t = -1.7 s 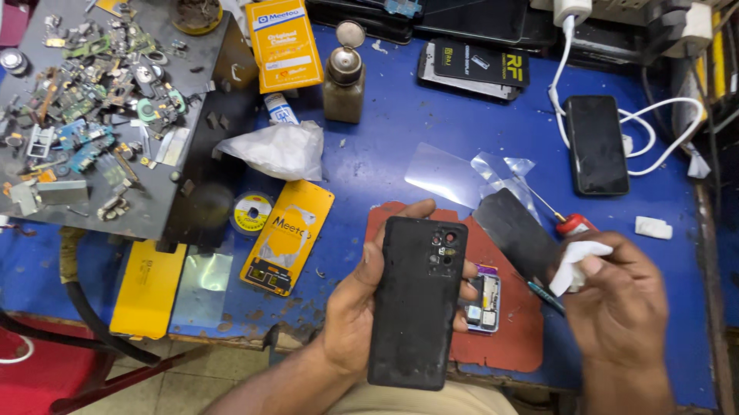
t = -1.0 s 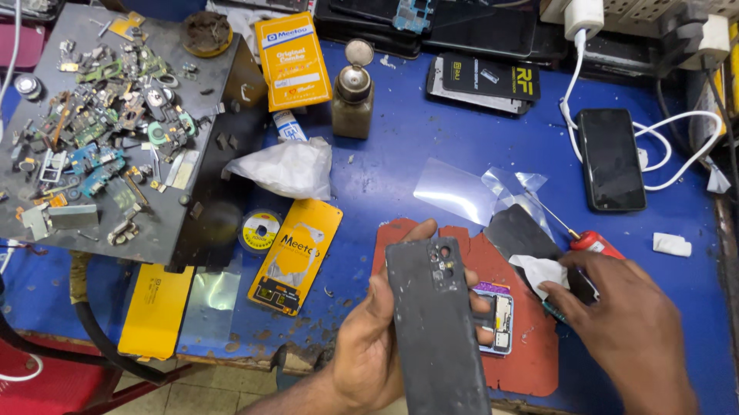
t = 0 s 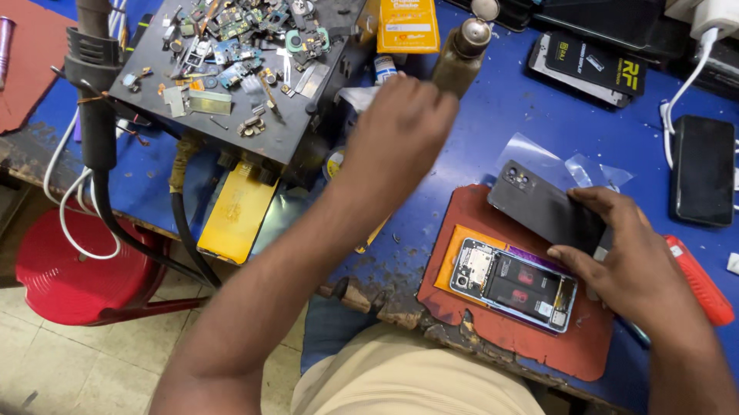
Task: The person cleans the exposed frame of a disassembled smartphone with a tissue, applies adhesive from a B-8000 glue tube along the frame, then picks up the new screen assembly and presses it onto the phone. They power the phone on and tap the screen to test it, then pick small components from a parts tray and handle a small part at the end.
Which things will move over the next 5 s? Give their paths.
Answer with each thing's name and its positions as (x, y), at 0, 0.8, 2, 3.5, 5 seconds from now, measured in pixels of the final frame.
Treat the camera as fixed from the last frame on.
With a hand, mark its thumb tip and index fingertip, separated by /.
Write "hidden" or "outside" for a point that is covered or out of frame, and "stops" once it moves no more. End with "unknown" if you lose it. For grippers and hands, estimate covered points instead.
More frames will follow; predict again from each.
phone back cover, black inside and blue outside: (545, 209) (549, 221) (556, 221) stops
blue and white glue tube: (386, 69) (414, 61) (567, 255) (581, 270) (529, 271)
clear plastic bag of white wipes: (356, 101) (314, 140) (369, 153) stops
left hand: (431, 125)/(435, 117) (388, 100)/(390, 41) (487, 248)/(487, 221) (447, 255)/(443, 241) (412, 248)/(426, 227)
right hand: (553, 252)/(587, 195) (564, 260)/(594, 197) (586, 273)/(588, 257) (595, 286)/(615, 282) (582, 296)/(555, 265)

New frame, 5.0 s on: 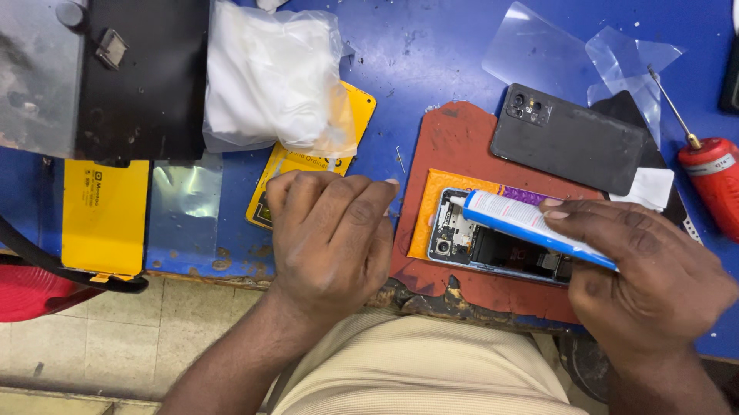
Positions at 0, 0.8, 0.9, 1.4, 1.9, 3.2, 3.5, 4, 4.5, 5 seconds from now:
blue and white glue tube: (533, 228) (538, 221) (543, 222) (568, 229) (595, 238) (660, 261) (656, 271) (650, 289) (642, 313) (635, 324)
left hand: (373, 209)/(386, 181) (372, 209)/(386, 183) (371, 210)/(385, 184) (364, 208)/(384, 183) (362, 203)/(380, 185) (420, 269)/(445, 180) stops
right hand: (596, 237)/(565, 205) (599, 233)/(573, 202) (602, 225)/(576, 203) (622, 233)/(603, 214) (641, 231)/(628, 227) (707, 263)/(698, 257) (712, 277)/(695, 267) (705, 298)/(692, 283) (692, 334)/(685, 302) (687, 352)/(675, 312)

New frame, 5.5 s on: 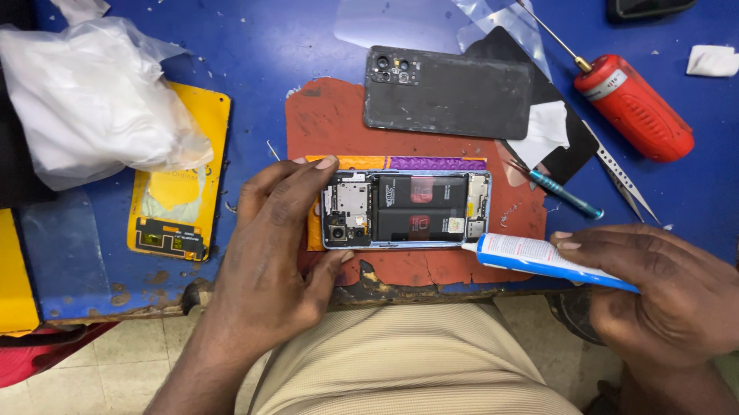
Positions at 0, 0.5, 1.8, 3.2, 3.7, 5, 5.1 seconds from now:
opened smartphone: (405, 209) (413, 209) (420, 200) (414, 186) (419, 220) (406, 209) (406, 209)
blue and white glue tube: (548, 261) (521, 257) (466, 243) (434, 213) (441, 187) (542, 141) (534, 129)
left hand: (343, 254)/(325, 164) (345, 256)/(331, 163) (354, 255)/(341, 160) (351, 255)/(340, 155) (349, 253)/(328, 150) (350, 258)/(294, 154) (348, 242)/(303, 151)
right hand: (604, 265)/(580, 235) (575, 252)/(553, 234) (511, 227)/(490, 220) (487, 202)/(448, 187) (496, 179)/(455, 164) (551, 149)/(566, 117) (560, 157)/(566, 102)

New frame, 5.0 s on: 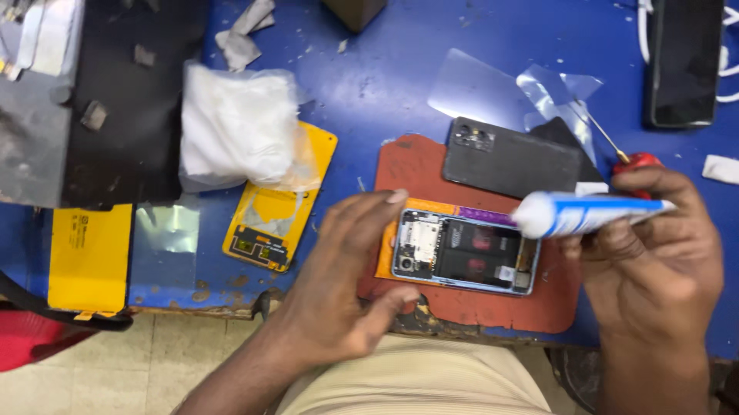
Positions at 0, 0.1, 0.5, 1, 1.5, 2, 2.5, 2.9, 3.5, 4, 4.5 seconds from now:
phone back cover, black inside and blue outside: (510, 159) (510, 159) (510, 159) (510, 159) (509, 162) (693, 119) (475, 246) (460, 248) (459, 247) (466, 251) (466, 251)
blue and white glue tube: (589, 213) (583, 203) (380, 198) (353, 121) (346, 146) stops
left hand: (412, 288)/(399, 194) (421, 274)/(410, 193) (390, 210)/(414, 173) (350, 142)/(343, 104) (366, 194)/(382, 171) (310, 249)/(338, 232) (377, 260)/(376, 249) (378, 279)/(397, 249) (397, 279)/(421, 234) (394, 279)/(416, 233) (396, 276)/(413, 230)
right hand: (598, 221)/(612, 198) (607, 229)/(613, 185) (546, 256)/(550, 220) (626, 241)/(635, 230) (519, 205)/(546, 127) (707, 148)/(656, 112) (502, 298)/(472, 259) (487, 306)/(447, 271) (495, 300)/(449, 268) (501, 305)/(480, 273) (493, 303)/(493, 277)

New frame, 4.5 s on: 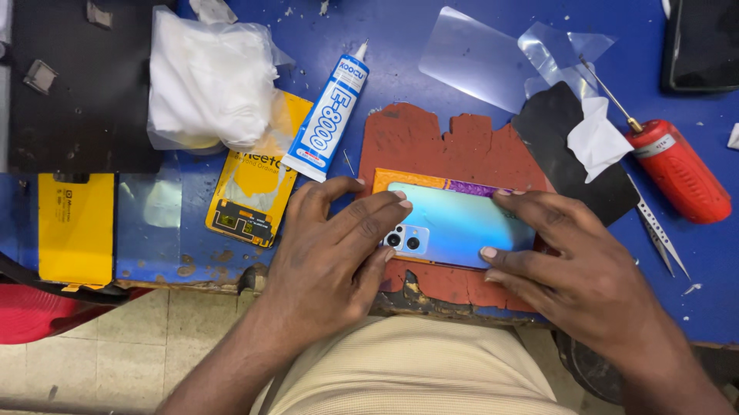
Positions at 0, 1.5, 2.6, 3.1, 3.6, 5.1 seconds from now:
opened smartphone: hidden (443, 188) (519, 17) (496, 91) (492, 64) (494, 66)
left hand: (386, 254)/(403, 205) (442, 190)/(441, 148) outside (435, 39)/(520, 78) (413, 8)/(538, 39) (417, 24)/(522, 44)
right hand: (489, 282)/(489, 255) (477, 227)/(494, 179) (524, 98)/outside (508, 179)/(528, 100) (533, 171)/(557, 110) (473, 183)/(462, 154)

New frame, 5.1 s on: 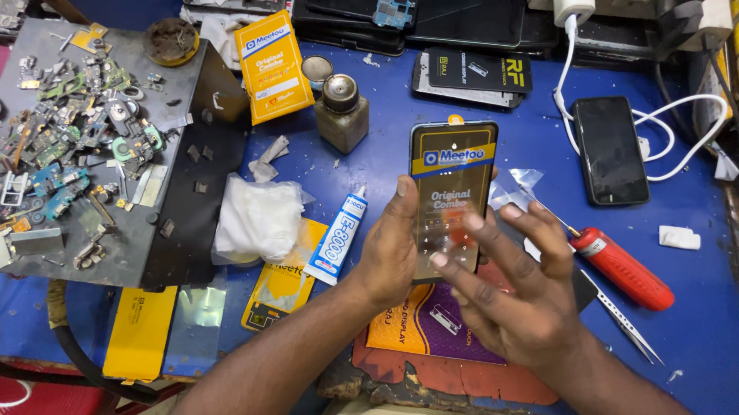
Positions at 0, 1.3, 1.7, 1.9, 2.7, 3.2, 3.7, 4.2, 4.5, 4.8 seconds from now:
left hand: (396, 178)/(472, 183) (390, 161)/(476, 165) (388, 160)/(475, 164) (389, 162)/(475, 167) (403, 170)/(485, 180) (397, 169)/(478, 176) stops
right hand: (452, 282)/(437, 261) (501, 260)/(492, 241) (463, 299)/(438, 281) (464, 295)/(438, 278) (490, 262)/(477, 244) (464, 302)/(445, 280) (469, 300)/(443, 282) (484, 287)/(463, 271) (474, 299)/(452, 278) (466, 304)/(440, 283)

